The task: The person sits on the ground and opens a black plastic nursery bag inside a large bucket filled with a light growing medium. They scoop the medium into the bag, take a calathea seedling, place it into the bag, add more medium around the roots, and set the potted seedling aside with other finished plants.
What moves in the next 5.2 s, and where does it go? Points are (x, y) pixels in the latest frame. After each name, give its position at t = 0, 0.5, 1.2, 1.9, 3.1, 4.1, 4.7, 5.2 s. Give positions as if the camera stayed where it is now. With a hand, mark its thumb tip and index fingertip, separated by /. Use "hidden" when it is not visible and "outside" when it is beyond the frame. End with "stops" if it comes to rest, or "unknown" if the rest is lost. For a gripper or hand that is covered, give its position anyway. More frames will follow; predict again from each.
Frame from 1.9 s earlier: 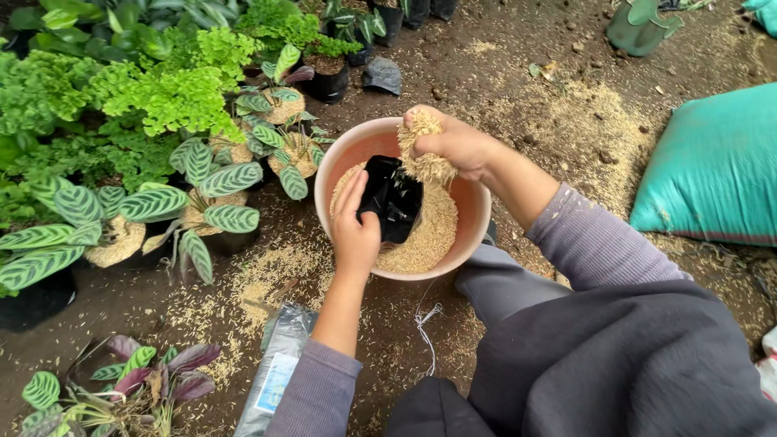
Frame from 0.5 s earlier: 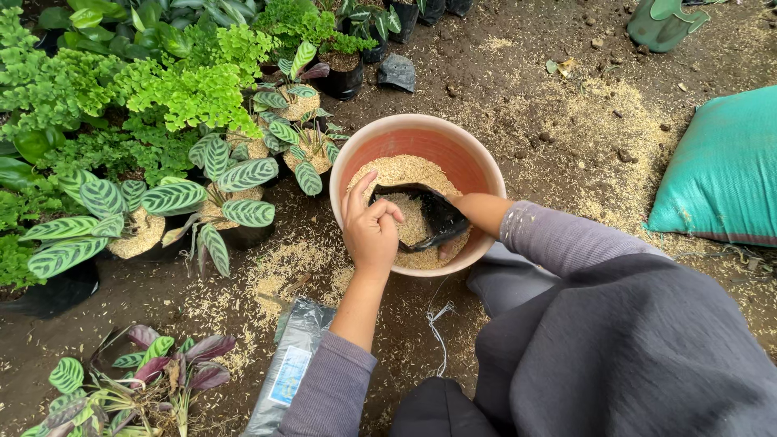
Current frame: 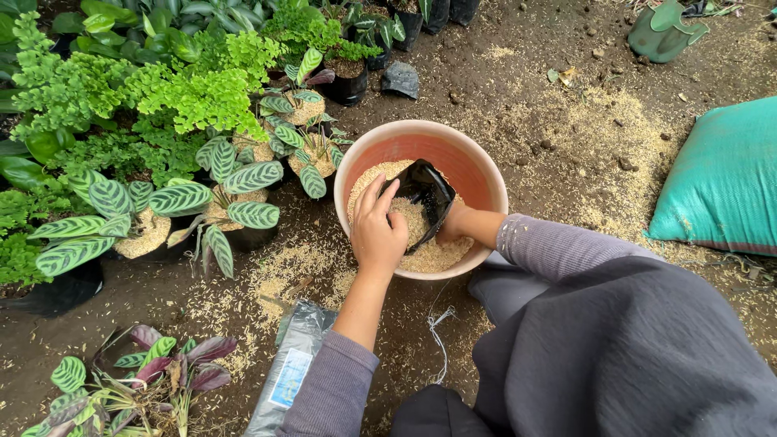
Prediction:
black plastic nursery bag: (420, 204) (424, 201) (422, 204) (413, 207) (413, 184) (422, 188) (420, 202) (436, 193)
left hand: (391, 214)/(396, 182) (390, 211)/(388, 174) (389, 213)/(381, 173) (387, 216)/(378, 177) (395, 209)/(386, 170) (397, 209)/(387, 167) (388, 209)/(379, 169) (412, 208)/(422, 202)
right hand: (441, 242)/(435, 231) (441, 158)/(430, 142) (449, 166)/(440, 161) (439, 274)/(438, 262) (444, 174)/(432, 154) (432, 154)/(424, 146) (429, 270)/(429, 244) (446, 269)/(453, 252)

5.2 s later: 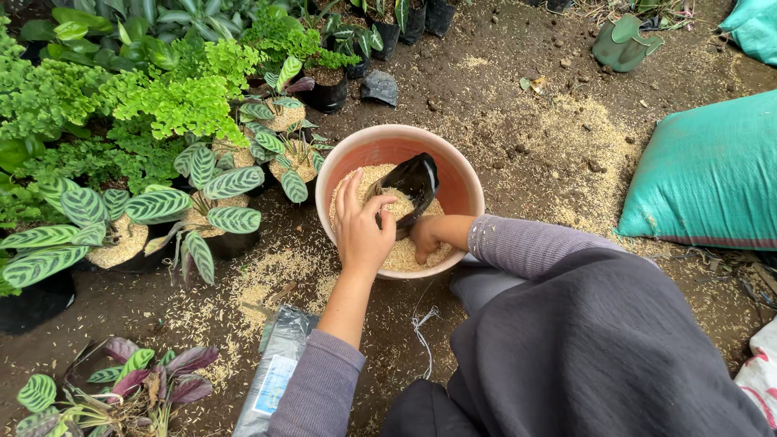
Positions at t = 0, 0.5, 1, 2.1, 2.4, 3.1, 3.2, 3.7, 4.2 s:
black plastic nursery bag: (407, 194) (395, 190) (401, 200) (388, 193) (382, 193) (376, 204) (375, 206) (384, 201) (395, 196)
left hand: (383, 210)/(393, 204) (374, 211)/(370, 180) (380, 214)/(369, 177) (366, 211)/(344, 171) (359, 212)/(334, 175) (354, 218)/(329, 182) (353, 219)/(327, 183) (364, 211)/(340, 174) (378, 210)/(351, 170)
right hand: (421, 272)/(428, 255) (426, 215)/(415, 186) (404, 185)/(390, 162) (426, 156)/(435, 159) (409, 252)/(402, 224) (376, 288)/(385, 254) (385, 287)/(393, 266) (406, 280)/(411, 254) (438, 188)/(422, 168)

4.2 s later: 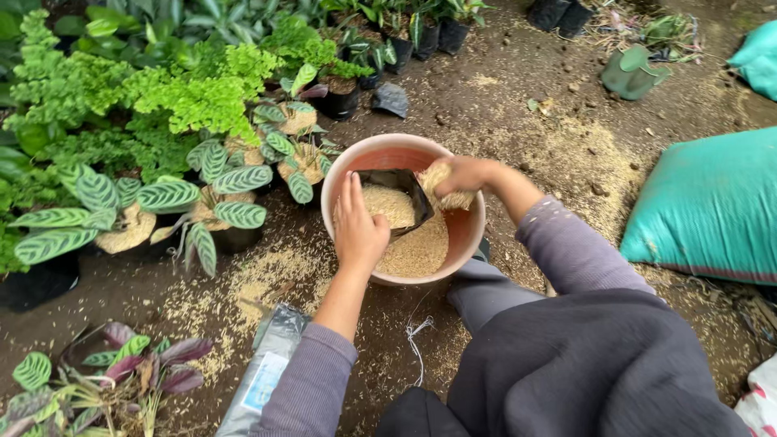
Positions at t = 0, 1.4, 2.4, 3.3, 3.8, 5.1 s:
black plastic nursery bag: (392, 203) (397, 199) (404, 198) (432, 218) (419, 219) (421, 209)
left hand: (374, 215)/(350, 174) (376, 212)/(355, 171) (381, 214)/(368, 172) (403, 221)/(406, 185) (346, 206)/(340, 175) (339, 206)/(340, 184)
right hand: (435, 199)/(422, 178) (407, 277)/(402, 248) (415, 190)/(402, 177) (456, 184)/(445, 176) (388, 200)/(373, 188) (428, 186)/(419, 175)

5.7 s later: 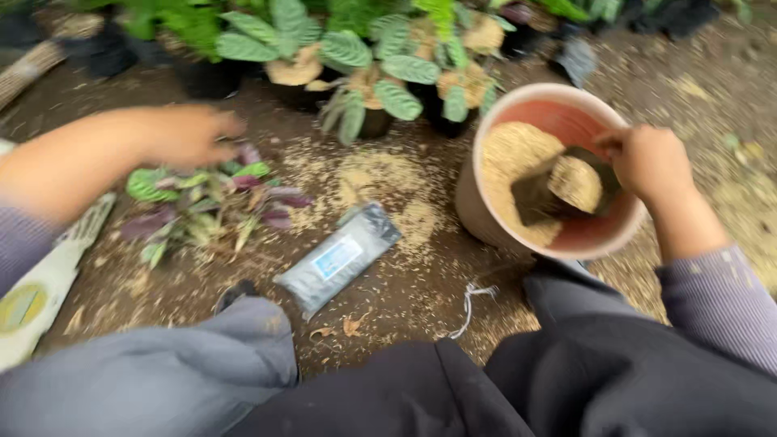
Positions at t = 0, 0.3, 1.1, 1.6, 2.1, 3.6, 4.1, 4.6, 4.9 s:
calathea seedling with striped leaves: (176, 197) (176, 197) (176, 197) (176, 197) (165, 190) (418, 77) (498, 86) (472, 39) (402, 4)
left hand: (239, 157)/(243, 131) (225, 243)/(234, 224) (244, 251)/(254, 230) (238, 240)/(247, 220) (191, 222)/(181, 229) (375, 140)/(370, 125) (515, 154)/(521, 127) (486, 117)/(504, 92) (464, 78)/(468, 51)
right hand: (607, 149)/(599, 143) (571, 187)/(573, 172) (585, 188)/(583, 174) (564, 194)/(562, 171) (552, 142)/(547, 130) (421, 150)/(407, 112) (526, 122)/(535, 84) (507, 163)/(493, 165) (489, 238)/(494, 220)

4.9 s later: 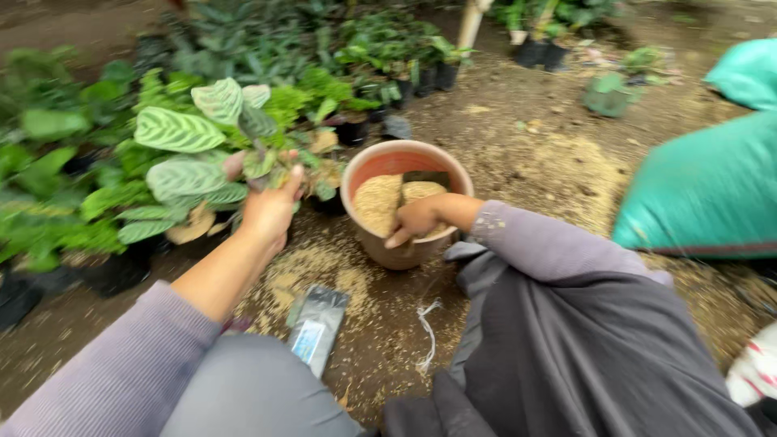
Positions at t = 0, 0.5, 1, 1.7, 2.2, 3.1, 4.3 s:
calathea seedling with striped leaves: (237, 148) (258, 145) (322, 67) (385, 151) (342, 141) (353, 161) (385, 146)
left hand: (304, 170)/(299, 156) (312, 169)/(311, 154) (349, 129)/(353, 111) (413, 178)/(412, 171) (376, 160)/(375, 157) (379, 183)/(384, 179) (414, 160)/(415, 162)
right hand: (383, 254)/(385, 244) (306, 198)/(282, 159) (350, 100)/(346, 92) (413, 183)/(405, 171) (370, 181)/(367, 179) (390, 272)/(363, 245) (424, 214)/(427, 192)

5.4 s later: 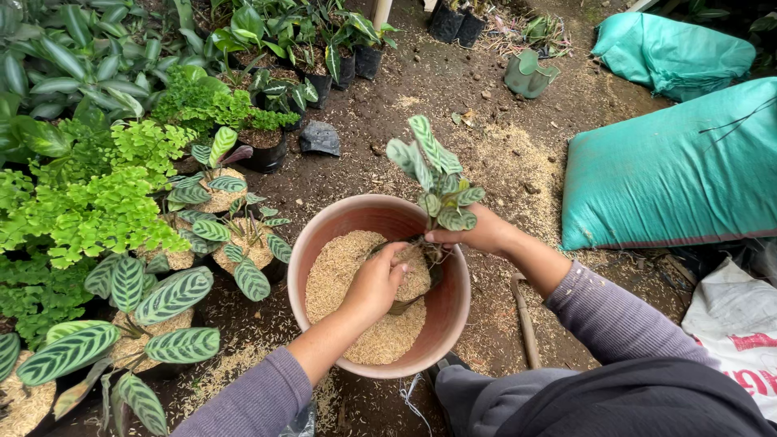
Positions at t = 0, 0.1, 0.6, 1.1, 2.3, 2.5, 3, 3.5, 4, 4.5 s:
black plastic nursery bag: (409, 274) (407, 277) (406, 284) (406, 284) (406, 284) (406, 284) (411, 277) (407, 292) (407, 291) (394, 292)
calathea seedling with striped leaves: (437, 188) (432, 195) (412, 214) (417, 215) (419, 207) (427, 200) (436, 201) (407, 238) (407, 238) (401, 243)
left hand: (402, 267)/(402, 244) (399, 266)/(402, 253) (404, 252)/(401, 241) (403, 247)/(399, 241) (399, 246)/(402, 239) (399, 245)/(409, 232) (405, 296)/(401, 281) (393, 315)/(391, 289) (392, 307)/(386, 301) (394, 275)/(390, 252)
right hand: (429, 241)/(432, 231) (432, 246)/(433, 228) (414, 264)/(405, 242) (414, 262)/(407, 244) (407, 254)/(403, 241) (409, 243)/(404, 233) (424, 250)/(420, 231) (411, 275)/(406, 270) (405, 270)/(397, 266) (398, 274)/(390, 269)

